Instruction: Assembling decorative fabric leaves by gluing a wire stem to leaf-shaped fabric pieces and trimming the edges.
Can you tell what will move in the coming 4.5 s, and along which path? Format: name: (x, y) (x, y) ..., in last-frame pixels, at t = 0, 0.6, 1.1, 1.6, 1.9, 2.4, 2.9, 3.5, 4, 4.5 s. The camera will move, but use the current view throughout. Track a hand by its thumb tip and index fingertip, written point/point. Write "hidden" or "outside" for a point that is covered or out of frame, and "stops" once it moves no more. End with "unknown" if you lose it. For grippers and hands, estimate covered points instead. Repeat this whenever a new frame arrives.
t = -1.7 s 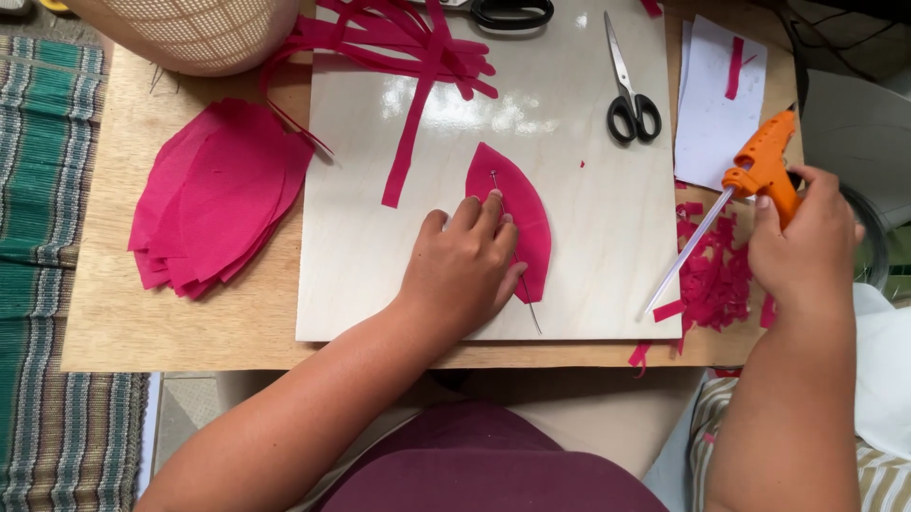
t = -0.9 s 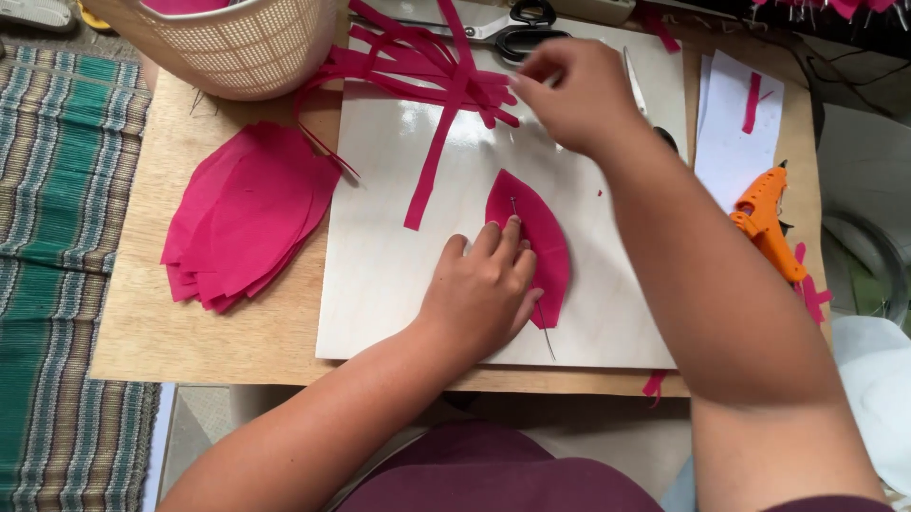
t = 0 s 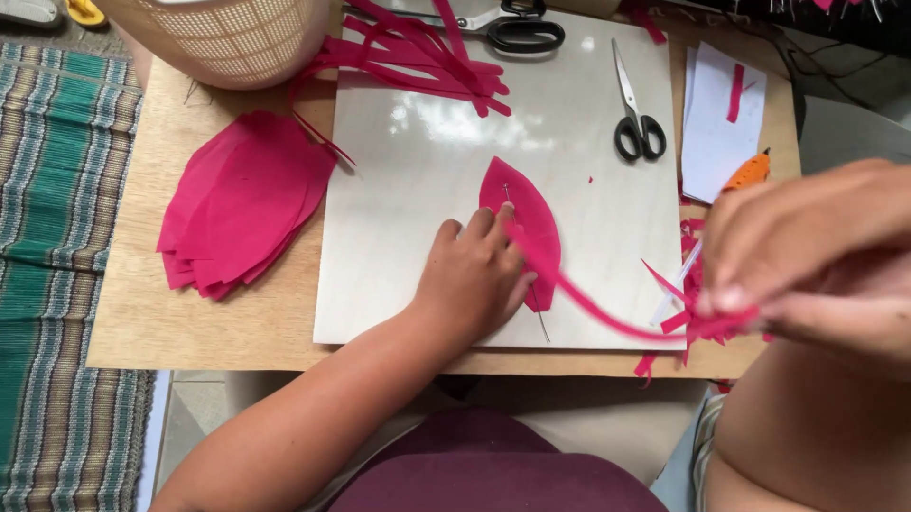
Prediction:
long pink fabric strip: (605, 320) (543, 283) (536, 271) (537, 270) (538, 269) (537, 271) (537, 271) (536, 268) (535, 263) (539, 260)
left hand: (531, 277)/(509, 256) (522, 277)/(514, 242) (522, 276)/(513, 244) (523, 277)/(513, 246) (523, 278)/(513, 244) (522, 274)/(504, 258) (524, 274)/(503, 262) (522, 273)/(504, 261) (528, 275)/(508, 252) (515, 274)/(519, 230)
right hand: (740, 319)/(717, 308) (531, 202)/(527, 192) (523, 192)/(521, 177) (519, 188)/(525, 179) (514, 189)/(524, 183) (506, 188)/(526, 185) (505, 180)/(525, 182) (503, 189)/(522, 187) (553, 181)/(566, 185) (556, 283)/(552, 267)

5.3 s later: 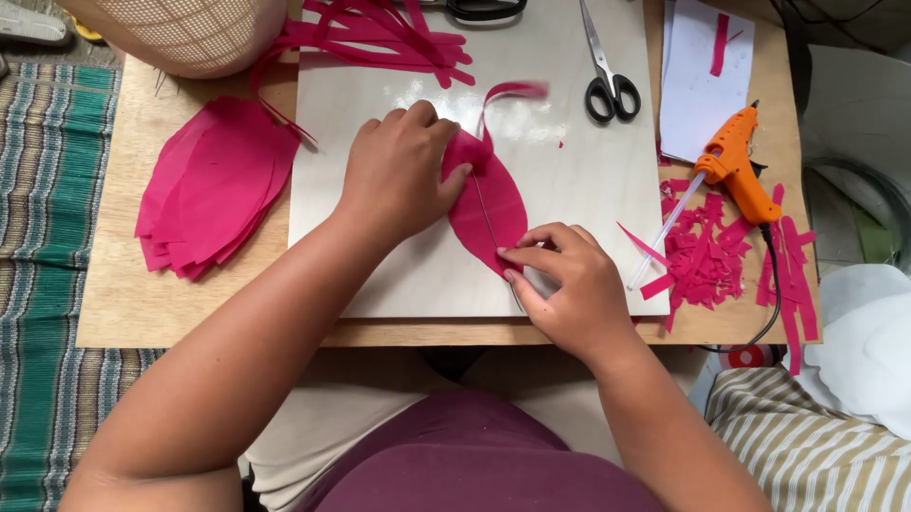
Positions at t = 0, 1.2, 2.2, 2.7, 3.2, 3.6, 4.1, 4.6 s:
long pink fabric strip: (487, 102) (452, 81) stops
left hand: (457, 173)/(448, 136) (473, 197)/(466, 152) (482, 239)/(471, 162) (490, 269)/(472, 160) (515, 284)/(474, 152) (513, 289)/(467, 148) (511, 287)/(468, 149) (514, 265)/(476, 145)
right hand: (508, 271)/(507, 259) (501, 269)/(503, 254) (501, 268)/(503, 242) (504, 269)/(503, 241) (510, 267)/(506, 251) (508, 267)/(506, 251) (502, 256)/(508, 244) (503, 240)/(514, 225)

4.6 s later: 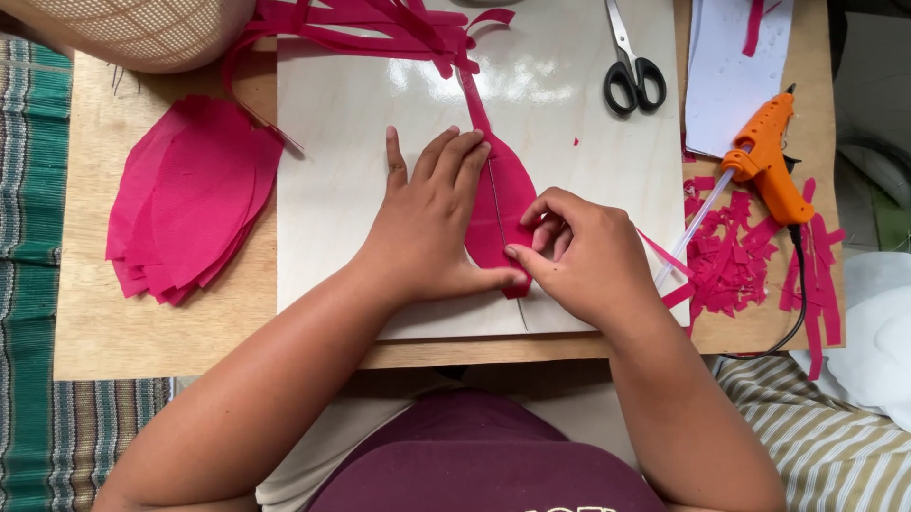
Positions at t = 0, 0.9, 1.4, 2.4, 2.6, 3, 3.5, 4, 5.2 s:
orange hot glue gun: (763, 151) (763, 151) (763, 151) (805, 116) (631, 174) (581, 177) (571, 183) stops
left hand: (526, 281)/(483, 147) (504, 236)/(485, 147) stops
right hand: (514, 253)/(526, 238) (512, 258)/(530, 247) (774, 201)/(812, 147) (782, 175)/(781, 138) (644, 203)/(616, 202) (588, 203)/(583, 218) (576, 207)/(577, 220) (576, 207)/(578, 219) (578, 204)/(586, 219)

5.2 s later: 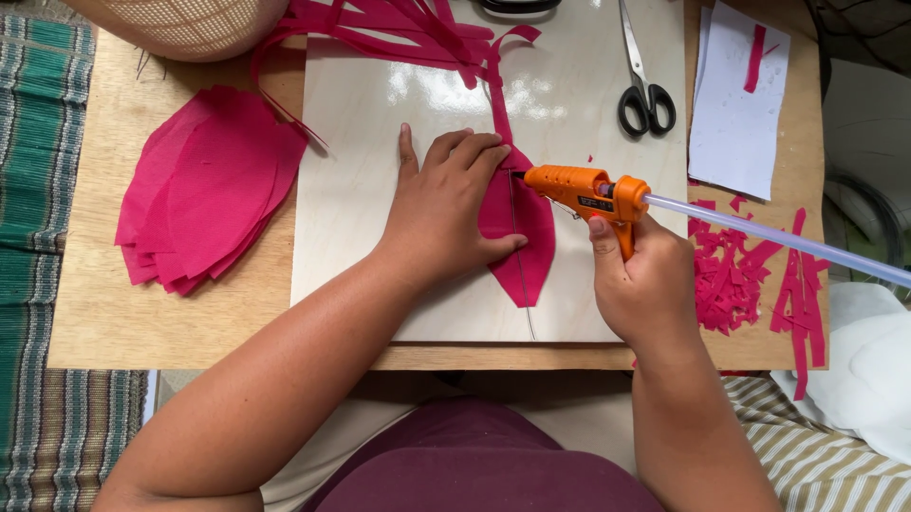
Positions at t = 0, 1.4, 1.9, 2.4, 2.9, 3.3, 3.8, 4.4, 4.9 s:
orange hot glue gun: (589, 195) (590, 206) (581, 216) (591, 219) (582, 226) (593, 228) (592, 228) (592, 229) (614, 235)
right hand: (598, 217)/(601, 232) (598, 231)/(613, 257) (590, 241)/(598, 256) (601, 244)/(619, 276) (593, 253)/(606, 271) (602, 254)/(623, 283) (605, 255)/(620, 285) (604, 256)/(623, 289) (623, 268)/(648, 303)

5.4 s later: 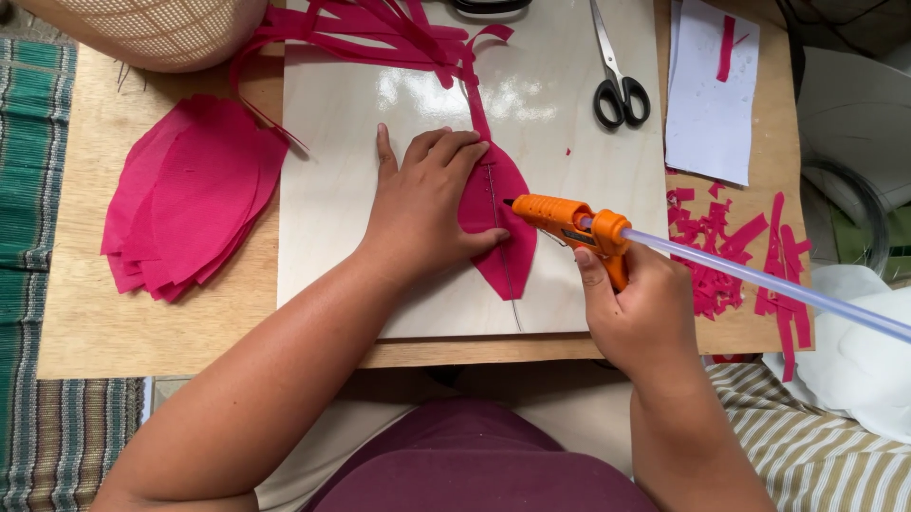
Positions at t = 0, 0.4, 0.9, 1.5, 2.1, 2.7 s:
right hand: (583, 252)/(611, 286) (577, 250)/(600, 274) (585, 249)/(603, 272) (573, 255)/(597, 273) stops

